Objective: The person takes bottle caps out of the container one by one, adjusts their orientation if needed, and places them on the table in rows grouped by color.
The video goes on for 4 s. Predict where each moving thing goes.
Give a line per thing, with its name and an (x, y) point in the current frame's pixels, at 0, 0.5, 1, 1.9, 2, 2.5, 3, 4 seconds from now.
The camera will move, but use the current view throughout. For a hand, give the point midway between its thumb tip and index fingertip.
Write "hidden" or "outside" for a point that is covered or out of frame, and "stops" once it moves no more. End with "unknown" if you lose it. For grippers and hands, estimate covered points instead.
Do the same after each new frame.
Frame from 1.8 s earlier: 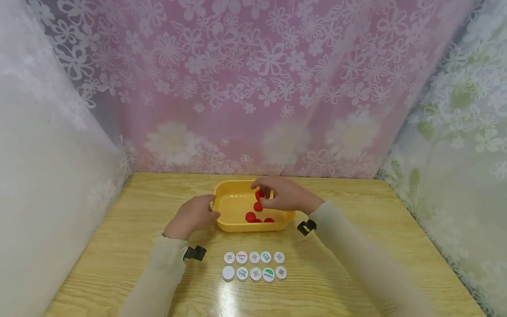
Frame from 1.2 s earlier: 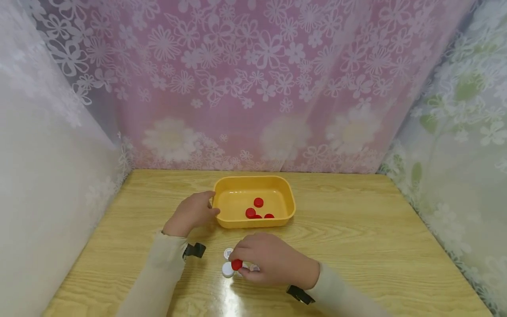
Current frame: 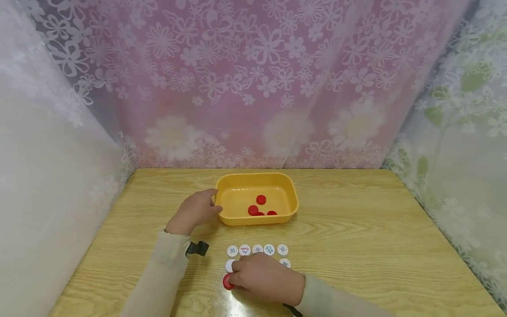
red bottle cap: (261, 200) (261, 200) (261, 200) (258, 201) (258, 201) (252, 183) (269, 204) (246, 282)
left hand: (225, 199) (226, 200) (230, 202) (233, 205) (232, 205) (233, 208) (233, 208) (230, 203)
right hand: (237, 287) (239, 285) (261, 197) (267, 201) (266, 201) (257, 187) (271, 208) (249, 284)

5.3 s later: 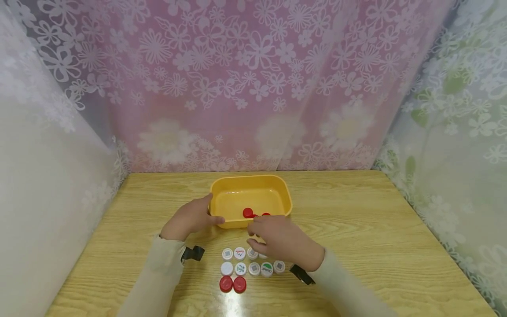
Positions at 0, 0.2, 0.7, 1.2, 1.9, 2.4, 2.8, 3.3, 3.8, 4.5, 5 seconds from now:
red bottle cap: (266, 214) (266, 214) (266, 214) (266, 214) (268, 214) (263, 201) (265, 266) (259, 279) (253, 291) (255, 287) (256, 284)
right hand: (256, 241) (261, 221) (272, 198) (271, 211) (267, 213) (267, 210) (269, 269) (263, 292) (265, 293) (263, 290) (264, 245)

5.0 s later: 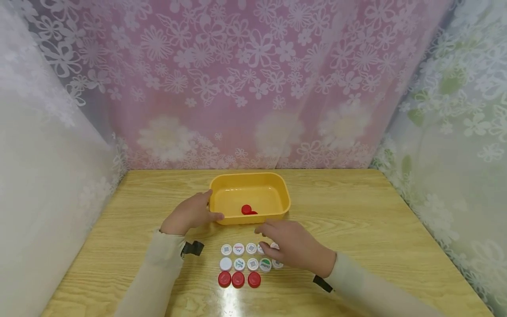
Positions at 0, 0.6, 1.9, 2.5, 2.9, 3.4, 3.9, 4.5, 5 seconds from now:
red bottle cap: (253, 213) (253, 213) (245, 193) (267, 235) (269, 283) (267, 281) stops
right hand: (263, 241) (259, 188) (251, 195) (273, 240) (274, 284) (275, 283) (270, 278) (273, 228) (258, 197)

